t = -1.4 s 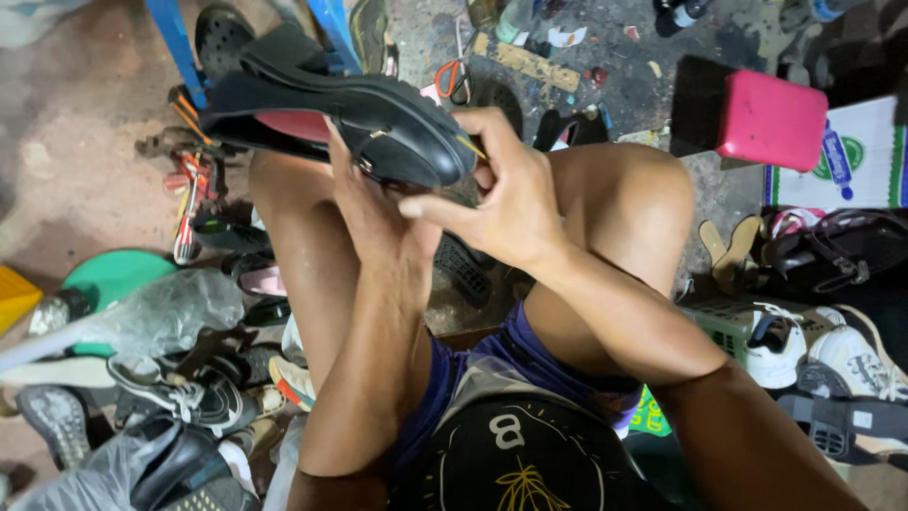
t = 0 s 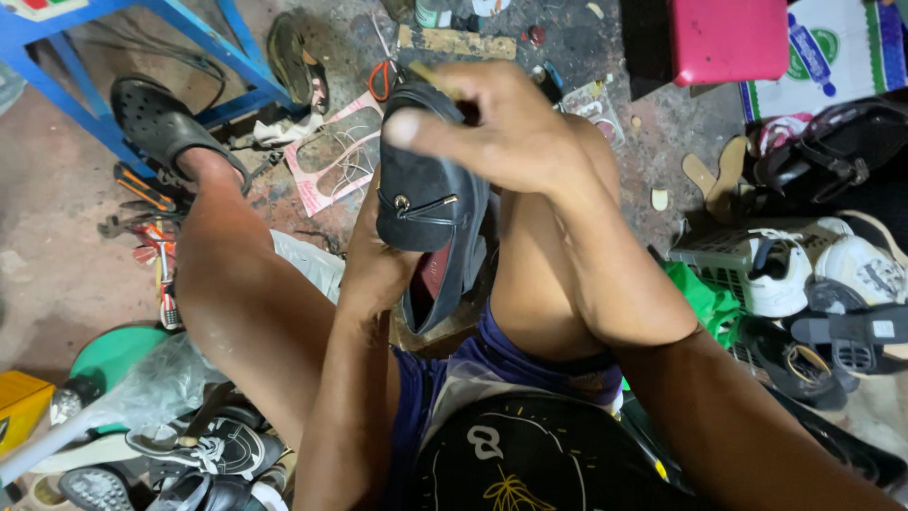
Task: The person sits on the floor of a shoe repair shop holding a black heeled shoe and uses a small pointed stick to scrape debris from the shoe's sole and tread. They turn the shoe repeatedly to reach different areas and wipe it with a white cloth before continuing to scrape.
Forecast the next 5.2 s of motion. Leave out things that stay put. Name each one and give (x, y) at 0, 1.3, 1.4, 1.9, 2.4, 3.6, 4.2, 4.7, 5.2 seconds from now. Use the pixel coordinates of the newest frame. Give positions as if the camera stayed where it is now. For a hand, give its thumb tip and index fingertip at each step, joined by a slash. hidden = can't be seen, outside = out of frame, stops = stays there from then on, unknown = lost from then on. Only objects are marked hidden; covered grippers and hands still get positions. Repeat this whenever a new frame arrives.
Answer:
black loafer shoe: (430, 199) (396, 182) (396, 180) (386, 179) (383, 193) (308, 198) (305, 197) (275, 190) (261, 201)
black rubber shoe sole: (475, 213) (305, 93) (307, 93) (299, 68) (369, 127) (167, 239) (170, 240) (11, 288) hidden
thin pointed stick: (433, 78) (488, 94) (489, 92) (494, 75) (480, 91) (393, 163) (387, 180) hidden hidden
left hand: (450, 221)/(419, 147) (402, 197)/(341, 128) (401, 197)/(342, 129) (419, 201)/(359, 136) (412, 208)/(364, 145) (324, 201)/(330, 172) (328, 210)/(322, 170) (257, 195)/(307, 153) (258, 190)/(292, 143)
right hand: (411, 125)/(430, 121) (454, 103)/(464, 114) (457, 99)/(464, 109) (467, 77)/(471, 91) (450, 94)/(458, 108) (362, 169)/(371, 173) (356, 187)/(369, 180) (353, 196)/(397, 181) (348, 227)/(408, 200)

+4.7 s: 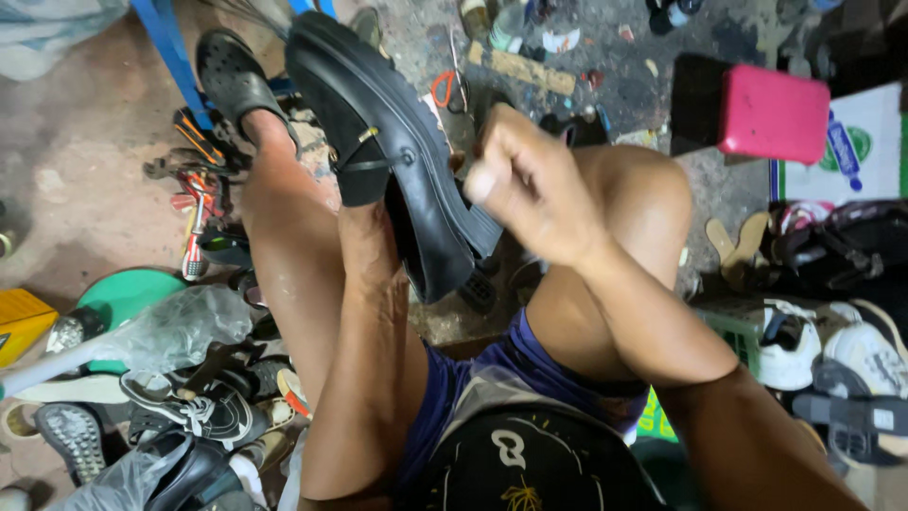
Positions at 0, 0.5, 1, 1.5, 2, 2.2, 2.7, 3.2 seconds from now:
black loafer shoe: (383, 159) (375, 165) (377, 167) (379, 179) (361, 181) (358, 186) (404, 190) (485, 162)
black rubber shoe sole: (433, 149) (404, 230) (444, 207) (536, 164) (462, 301) (441, 355) stops
thin pointed stick: hidden hidden hidden (584, 86) (471, 192) (469, 188) (465, 174) hidden
left hand: (373, 159)/(416, 133) (378, 154)/(410, 120) (379, 150)/(402, 137) (370, 150)/(424, 117) (364, 155)/(394, 167) (354, 158)/(386, 170) (377, 167)/(373, 145) (406, 169)/(400, 132)
right hand: (469, 179)/(506, 174) (448, 207)/(511, 194) (491, 157)/(522, 174) (547, 101)/(571, 128) (444, 204)/(449, 216) (428, 223)/(434, 234) (447, 194)/(453, 204) (499, 144)/(497, 140)

